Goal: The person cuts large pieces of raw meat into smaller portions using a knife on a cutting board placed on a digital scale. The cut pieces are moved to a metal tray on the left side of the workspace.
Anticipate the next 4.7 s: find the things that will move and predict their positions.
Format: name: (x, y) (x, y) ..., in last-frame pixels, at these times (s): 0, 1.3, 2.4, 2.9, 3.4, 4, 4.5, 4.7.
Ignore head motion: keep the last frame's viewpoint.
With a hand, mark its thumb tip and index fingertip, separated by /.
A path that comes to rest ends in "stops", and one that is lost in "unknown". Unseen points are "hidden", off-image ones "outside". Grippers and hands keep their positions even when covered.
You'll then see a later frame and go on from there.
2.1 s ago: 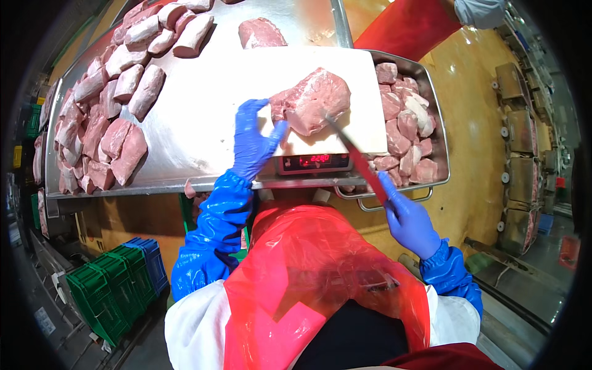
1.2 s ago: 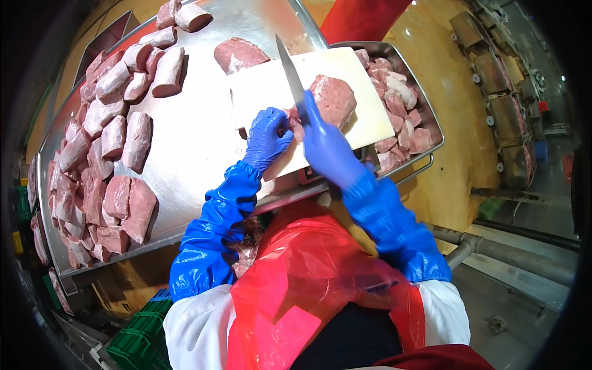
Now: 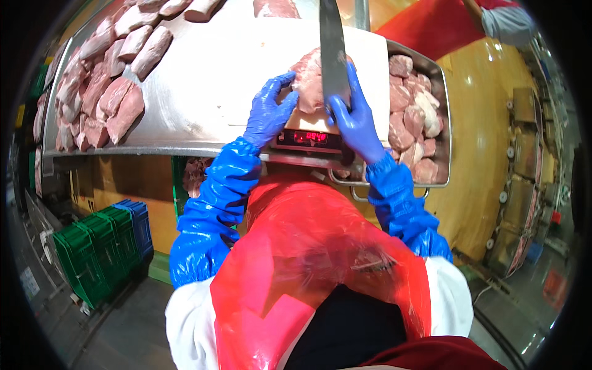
large kitchen knife: (335, 79) (345, 138) (370, 79) (372, 97) (329, 68) (375, 86) (369, 71) (363, 126)
rounded chunk of raw pork: (313, 81) (328, 80) (323, 81) hidden hidden hidden (408, 93) (408, 93)
long piece of raw pork loin: (126, 113) (126, 113) (126, 113) (126, 113) (143, 109) (268, 72) (315, 80) (315, 81)
left hand: (293, 94)/(292, 79) (280, 102)/(275, 106) (305, 74)/(299, 63) (220, 92)/(213, 80) (159, 117)/(149, 92) (260, 89)/(270, 67) (333, 112)/(327, 69) (333, 114)/(335, 74)
right hand: (334, 100)/(347, 67) (374, 179)/(356, 143) (369, 72)/(382, 58) (366, 122)/(382, 101) (322, 93)/(341, 70) (370, 102)/(384, 83) (364, 108)/(381, 80) (366, 164)/(376, 128)

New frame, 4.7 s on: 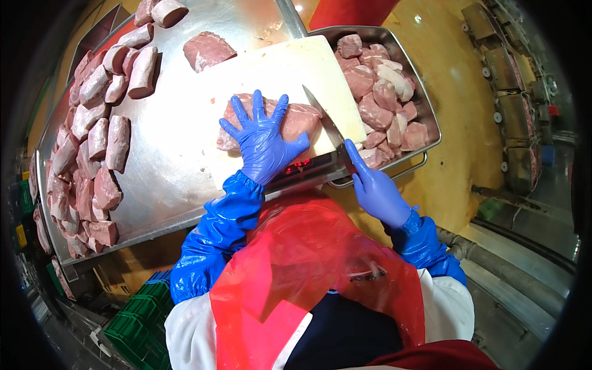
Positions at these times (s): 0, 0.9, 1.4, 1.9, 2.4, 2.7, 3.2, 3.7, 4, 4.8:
large kitchen knife: (335, 137) (369, 113) (311, 93) (241, 104) (274, 157) (305, 150) (272, 161) (318, 114) (298, 70) (323, 134)
long piece of raw pork loin: (270, 123) (234, 108) (234, 108) (251, 111) (256, 108) (250, 111) (259, 109) (259, 109) (267, 93) (264, 98)
small meat scrap: hidden hidden hidden hidden (229, 131) (227, 142) (237, 154) hidden hidden hidden
left hand: (302, 138)/(285, 99) (309, 131)/(314, 120) (202, 143)/(187, 133) (232, 145)/(225, 139) (231, 143)/(227, 142) (224, 140)/(217, 136) (234, 160)/(231, 160) (214, 209)/(208, 202) (244, 112)/(236, 99) (242, 129)/(237, 126)
right hand: (353, 170)/(348, 134) (382, 133)/(366, 101) (309, 106)/(318, 78) (256, 116)/(249, 85) (306, 172)/(281, 142) (345, 182)/(318, 151) (305, 188)/(274, 158) (322, 139)/(325, 103) (292, 75)/(306, 49) (347, 176)/(338, 136)

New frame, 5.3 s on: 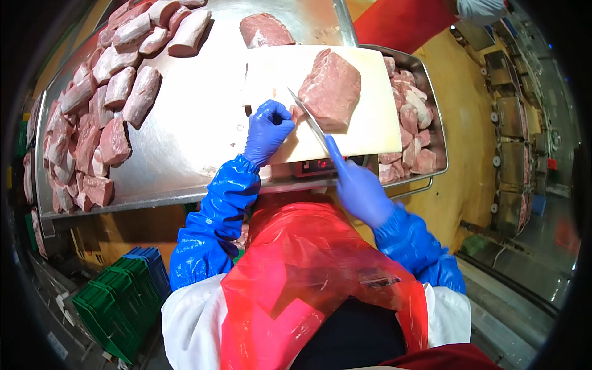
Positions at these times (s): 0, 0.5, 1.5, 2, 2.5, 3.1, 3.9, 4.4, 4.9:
large kitchen knife: (320, 135) (374, 147) (351, 95) (309, 98) (345, 118) (291, 100) (356, 94) (323, 104) (374, 151)
long piece of raw pork loin: (329, 90) (329, 90) (312, 112) (331, 93) (320, 96) (329, 93) (324, 95) (325, 105) (335, 93)
left hand: (290, 119)/(286, 120) (222, 193)/(220, 193) (281, 129)/(269, 112) (303, 131)/(300, 125) (296, 125)/(291, 118) (263, 170)/(257, 167) (280, 129)/(273, 117) (358, 96)/(366, 70) (333, 96)/(338, 74)
right hand: (338, 173)/(328, 131) (385, 180)/(391, 149) (352, 112)/(361, 89) (333, 136)/(326, 102) (367, 167)/(364, 127) (311, 141)/(304, 103) (357, 118)/(366, 88) (340, 128)/(330, 113) (412, 174)/(395, 152)

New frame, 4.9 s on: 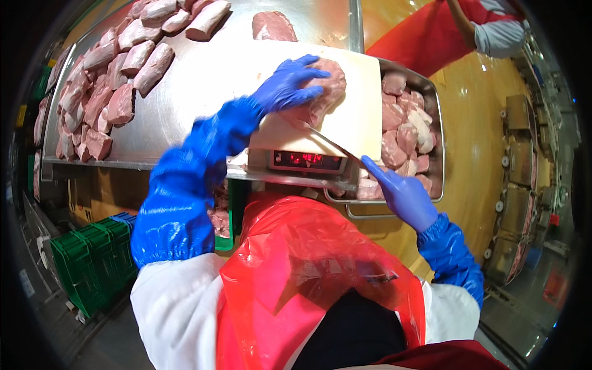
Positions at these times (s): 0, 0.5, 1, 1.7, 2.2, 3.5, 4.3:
large kitchen knife: (348, 154) (301, 101) (324, 154) (326, 166) (331, 77) (372, 126) (352, 85)
long piece of raw pork loin: (318, 91) (312, 90) (312, 90) (312, 90) (304, 103) hidden hidden
thick piece of raw pork loin: (274, 27) (274, 27) (274, 27) (274, 27) (274, 27) (215, 58) (298, 88)
narrow meat strip: hidden (282, 121) (266, 104) (243, 73) hidden hidden hidden
left hand: (314, 93)/(323, 72) (278, 131)/(274, 126) (260, 106)/(257, 98) (238, 80)/(235, 80) (259, 137)/(241, 118) (214, 60)/(204, 35) (304, 92)/(296, 59)
right hand: (387, 187)/(368, 157) (312, 134)/(318, 97) (356, 204)/(342, 161) (347, 209)/(348, 171) (328, 80)/(325, 80) (351, 142)/(358, 145) (344, 92)/(337, 93)

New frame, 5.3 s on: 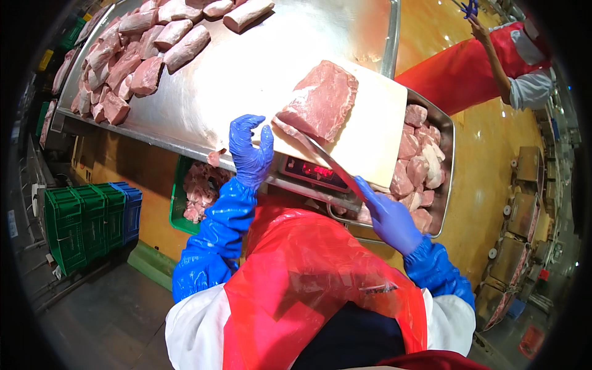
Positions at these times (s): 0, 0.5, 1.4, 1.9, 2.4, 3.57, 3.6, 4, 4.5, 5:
large kitchen knife: (340, 172) (307, 148) (287, 99) (344, 93) (328, 160) (356, 104) (356, 101) (292, 103) (286, 70) (340, 161)
fatty meat strip: (291, 132) (285, 124) (230, 146) hidden hidden hidden hidden hidden hidden hidden
broad flap of meat: hidden hidden hidden hidden hidden hidden hidden (288, 124) (275, 120) (191, 127)
left hand: (276, 128)/(268, 118) (268, 117)/(266, 115) (221, 149)/(217, 145) (289, 81)/(293, 75) (284, 120)/(281, 114) (300, 115)/(286, 95) (299, 115)/(287, 96) (292, 127)/(287, 120) (273, 117)/(268, 114) (187, 140)/(186, 135)
right hand: (370, 204)/(360, 172) (328, 188)/(325, 149) (295, 147)/(294, 107) (329, 113)/(355, 91) (353, 198)/(342, 163) (348, 163)/(368, 123) (347, 160)/(367, 123) (310, 159)/(302, 116) (292, 130)/(289, 87) (357, 210)/(355, 171)

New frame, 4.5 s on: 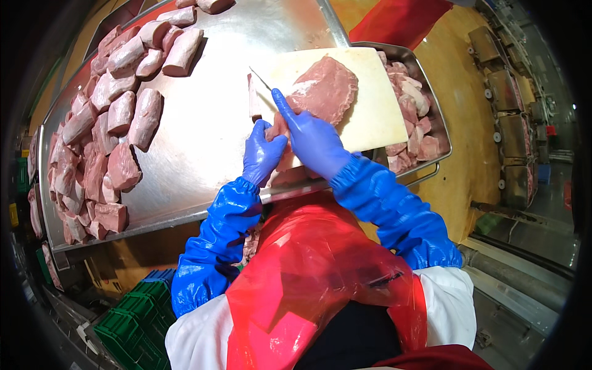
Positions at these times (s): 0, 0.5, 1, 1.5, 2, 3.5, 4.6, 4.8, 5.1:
large kitchen knife: (270, 90) (361, 141) (385, 122) (369, 55) (363, 150) (352, 154) (320, 97) (375, 146) (373, 103)
thick piece of raw pork loin: (324, 92) (324, 92) (309, 101) (330, 99) (332, 97) (334, 93) (334, 92) (334, 99) (327, 99)
broad flap of meat: (281, 139) (205, 191) hidden hidden hidden hidden hidden hidden hidden
left hand: (279, 137)/(271, 136) (210, 206)/(204, 201) (322, 73)/(316, 61) (301, 123)/(275, 109) (306, 128)/(303, 123) (286, 86)/(287, 69) (319, 126)/(317, 119) (310, 129)/(307, 120) (330, 135)/(325, 132)
right hand: (307, 139)/(285, 104) (396, 171)/(381, 142) (385, 147)/(395, 116) (366, 71)/(375, 47) (394, 171)/(378, 146) (384, 195)/(373, 154) (353, 134)/(341, 103) (402, 161)/(387, 139) (392, 132)/(383, 101)

